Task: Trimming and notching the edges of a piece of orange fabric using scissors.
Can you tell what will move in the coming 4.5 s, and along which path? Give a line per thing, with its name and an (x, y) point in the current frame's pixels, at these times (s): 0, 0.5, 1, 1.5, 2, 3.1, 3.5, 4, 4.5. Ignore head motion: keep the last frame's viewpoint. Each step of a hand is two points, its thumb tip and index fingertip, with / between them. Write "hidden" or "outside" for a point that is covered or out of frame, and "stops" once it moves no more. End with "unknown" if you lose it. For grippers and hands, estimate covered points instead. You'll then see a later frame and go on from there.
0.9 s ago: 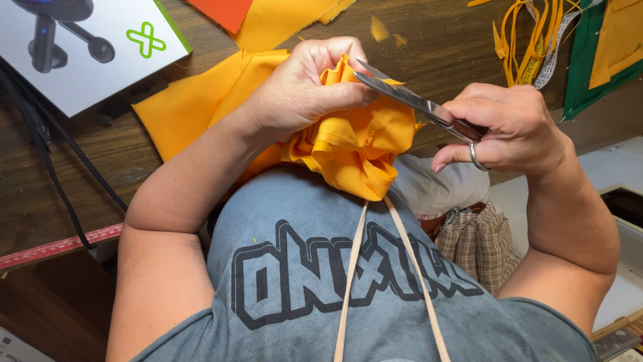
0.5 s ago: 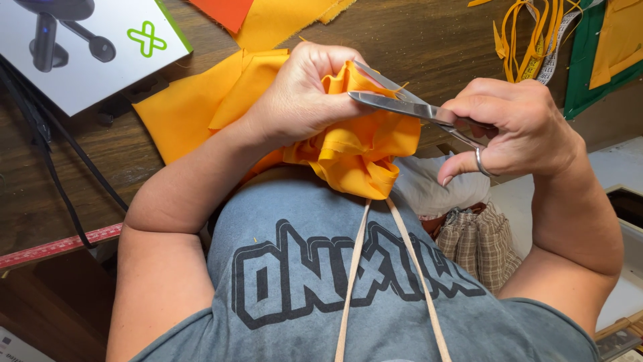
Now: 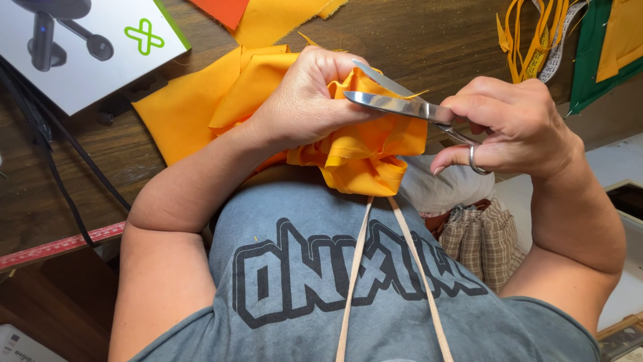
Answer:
orange fabric piece: (342, 131) (344, 133) (352, 135) (358, 137) (361, 139) (363, 143) (361, 145) (362, 141) (350, 136)
metal scissors: (424, 111) (421, 114) (431, 119) (435, 124) (424, 121) (420, 126) (424, 126) (514, 82) (484, 74)
left hand: (389, 106)/(384, 106) (391, 104)/(383, 111) (393, 112)/(393, 119) (384, 106)/(393, 110) (384, 116)/(399, 111) (392, 116)/(391, 108) (378, 120)/(394, 114) (387, 114)/(383, 111) (337, 128)/(310, 112)
right hand: (431, 172)/(443, 116) (429, 190)/(437, 119) (436, 176)/(450, 126) (438, 172)/(454, 130) (427, 176)/(445, 128) (422, 189)/(442, 131) (427, 171)/(443, 130) (478, 128)/(491, 87) (420, 117)/(460, 93)

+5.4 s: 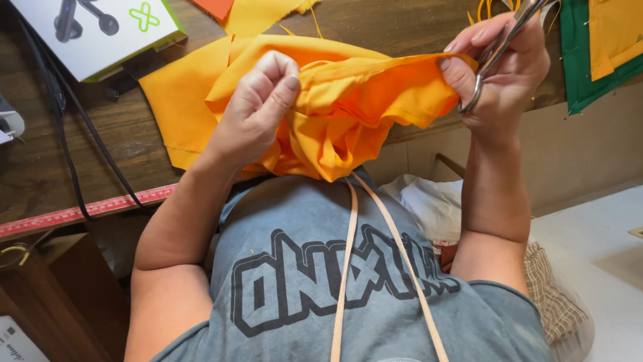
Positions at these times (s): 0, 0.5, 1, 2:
orange fabric piece: (321, 106) (308, 101) (300, 100) (290, 83)
metal scissors: (512, 30) (565, 103) (516, 95) (480, 108)
left hand: (296, 79)/(296, 88) (311, 72)/(290, 54) (297, 74)/(306, 75) (261, 29)/(283, 15)
right hand: (443, 56)/(481, 43) (458, 119)/(507, 119) (437, 118)/(474, 114) (407, 140)/(438, 132)

